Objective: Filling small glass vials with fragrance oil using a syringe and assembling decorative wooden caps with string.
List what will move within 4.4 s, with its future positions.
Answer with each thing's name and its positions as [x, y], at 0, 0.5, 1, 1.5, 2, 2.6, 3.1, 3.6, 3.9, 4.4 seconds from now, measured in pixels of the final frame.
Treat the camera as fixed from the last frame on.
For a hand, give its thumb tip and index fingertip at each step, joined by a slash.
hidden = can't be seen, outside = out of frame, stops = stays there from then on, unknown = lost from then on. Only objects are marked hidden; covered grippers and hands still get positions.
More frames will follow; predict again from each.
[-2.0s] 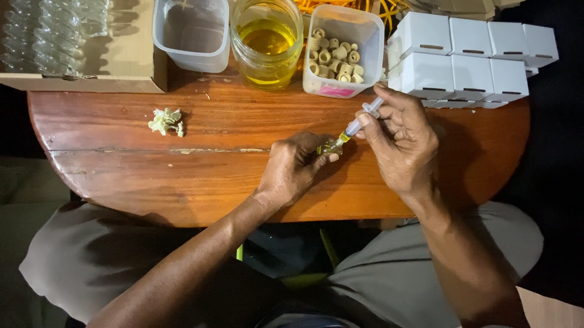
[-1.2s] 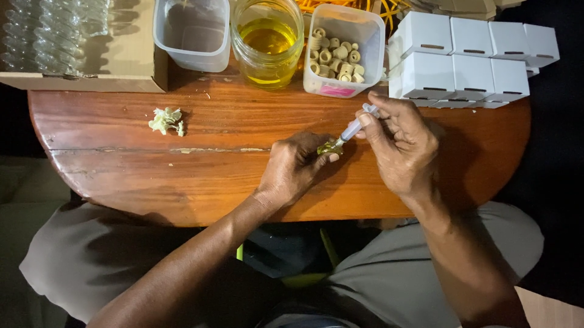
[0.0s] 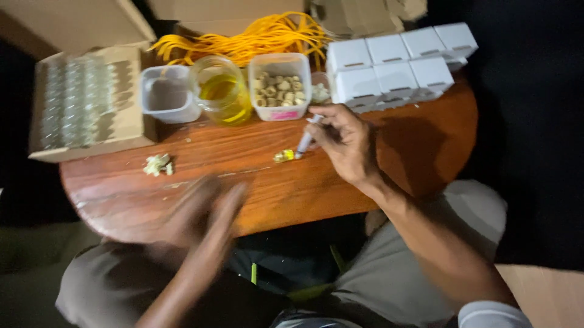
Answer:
plastic syringe: [308, 137] [309, 133] [299, 127] [215, 61] [218, 72] hidden hidden [225, 64] [228, 62] [249, 65]
right hand: [309, 128]/[310, 113] [307, 126]/[308, 111] [300, 125]/[300, 103] [205, 64]/[215, 63] [217, 72]/[218, 78] [243, 67]/[234, 76] [228, 64]/[227, 66] [233, 40]/[242, 55] [239, 37]/[243, 46] [232, 73]/[245, 31]

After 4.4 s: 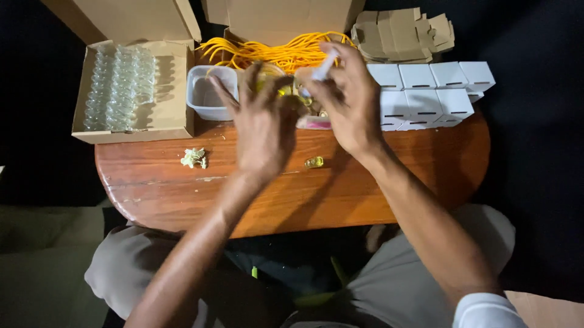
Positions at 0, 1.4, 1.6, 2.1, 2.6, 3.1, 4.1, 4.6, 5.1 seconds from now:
plastic syringe: [318, 77] [350, 143] [349, 144] [346, 146] [345, 147] [343, 149] stops
small glass vial: [314, 162] [328, 179] stops
left hand: [298, 103]/[302, 111] [339, 181]/[331, 175] [338, 182]/[334, 173] [337, 182]/[334, 172] stops
right hand: [302, 81]/[320, 47] [347, 146]/[362, 117] [345, 147]/[361, 116] [344, 148]/[358, 117] [343, 149]/[355, 120] [342, 149]/[353, 121] [344, 148]/[352, 122] stops

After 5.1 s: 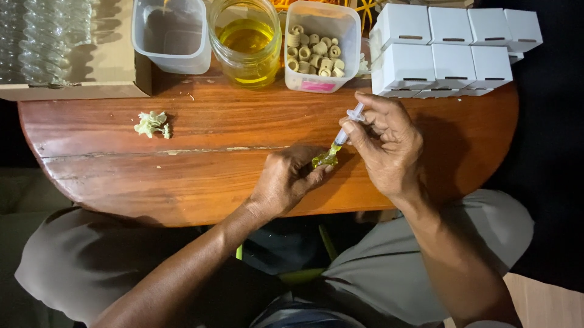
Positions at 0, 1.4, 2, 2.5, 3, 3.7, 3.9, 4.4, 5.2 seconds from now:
plastic syringe: [347, 128] [343, 135] [263, 66] [212, 48] [182, 38] stops
small glass vial: [324, 159] [322, 156] [303, 133] [303, 132] [304, 131] [305, 133] [306, 129] [307, 125] [299, 123]
left hand: [333, 165]/[332, 147] [330, 160]/[327, 145] [310, 141]/[306, 126] [302, 142]/[297, 122] [312, 145]/[312, 123] [313, 148]/[310, 127] [262, 137]/[270, 113] [266, 190]/[268, 187] [307, 129]/[307, 109]
right hand: [347, 124]/[359, 93] [347, 135]/[360, 109] [267, 69]/[276, 22] [184, 19]/[167, 24] [298, 80]/[304, 90] [306, 138]/[302, 123] [311, 136]/[308, 123] [312, 131]/[306, 119] [313, 150]/[311, 126]

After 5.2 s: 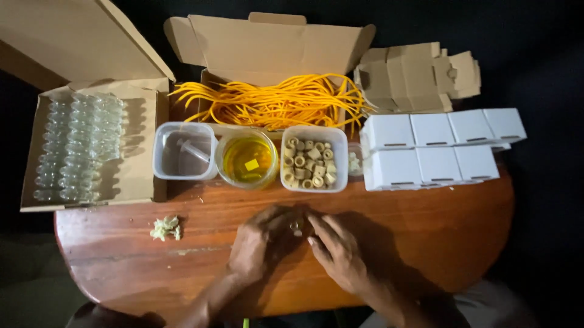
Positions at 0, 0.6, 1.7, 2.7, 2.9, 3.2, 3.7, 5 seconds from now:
right hand: [312, 240]/[310, 216] [313, 239]/[309, 221] [319, 240]/[315, 232] [312, 154]/[312, 157] [300, 152]/[296, 149] [327, 149]/[331, 157] [309, 161]/[303, 162] [315, 158]/[322, 162]

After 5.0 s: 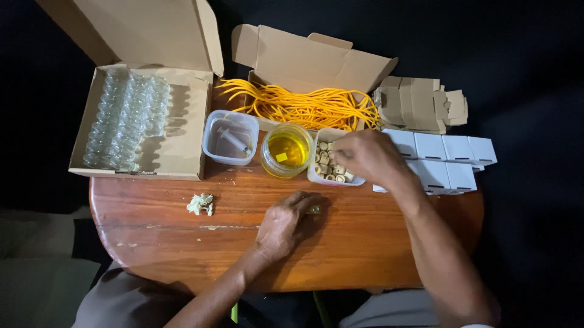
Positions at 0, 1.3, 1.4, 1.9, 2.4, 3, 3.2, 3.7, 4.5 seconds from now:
small white plastic stopper: hidden hidden hidden hidden hidden hidden [352, 195] [317, 207] [323, 212]
left hand: [324, 220]/[326, 198] [318, 215]/[318, 203] [317, 214]/[319, 199] [312, 215]/[314, 199] [315, 215]/[314, 200] [314, 214]/[314, 199] [314, 215]/[313, 203] [316, 221]/[314, 208] [314, 218]/[318, 210]
right hand: [338, 157]/[342, 162] [372, 166]/[377, 174] [373, 165]/[378, 175] [374, 166]/[376, 173] [374, 164]/[378, 169] [379, 157]/[375, 156] [350, 192]/[346, 188] [320, 207]/[316, 202] [325, 213]/[322, 202]

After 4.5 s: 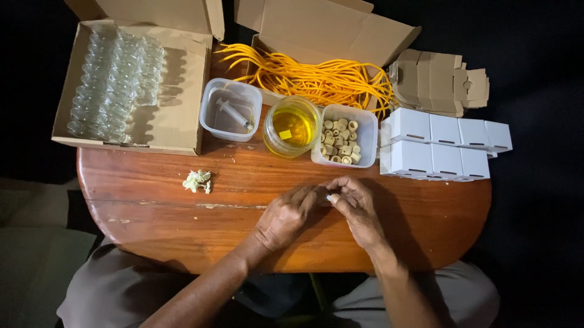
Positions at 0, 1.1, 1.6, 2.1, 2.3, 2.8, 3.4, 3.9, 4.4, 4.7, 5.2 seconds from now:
small glass vial: [322, 197] hidden [299, 172] stops
small white plastic stopper: [328, 195] hidden [302, 169] stops
orange string: hidden hidden hidden hidden hidden hidden hidden hidden [341, 65] [405, 73] [367, 283]
left hand: [318, 201]/[322, 193] [325, 209]/[323, 194] [300, 181]/[298, 162] [283, 200]/[286, 180] [285, 203]/[287, 182] [287, 205]/[292, 186] [339, 305]/[342, 239] [316, 272]/[342, 256] [323, 258]/[347, 244] [335, 250]/[343, 229] [342, 263]/[346, 247]
right hand: [329, 196]/[327, 184] [317, 193]/[317, 184] [423, 251]/[424, 235] [502, 308]/[501, 302] [500, 306]/[496, 299] [499, 311]/[498, 300] [454, 285]/[459, 275] [369, 95]/[366, 78] [380, 70]/[380, 70] [514, 72]/[520, 72] [390, 222]/[392, 220]

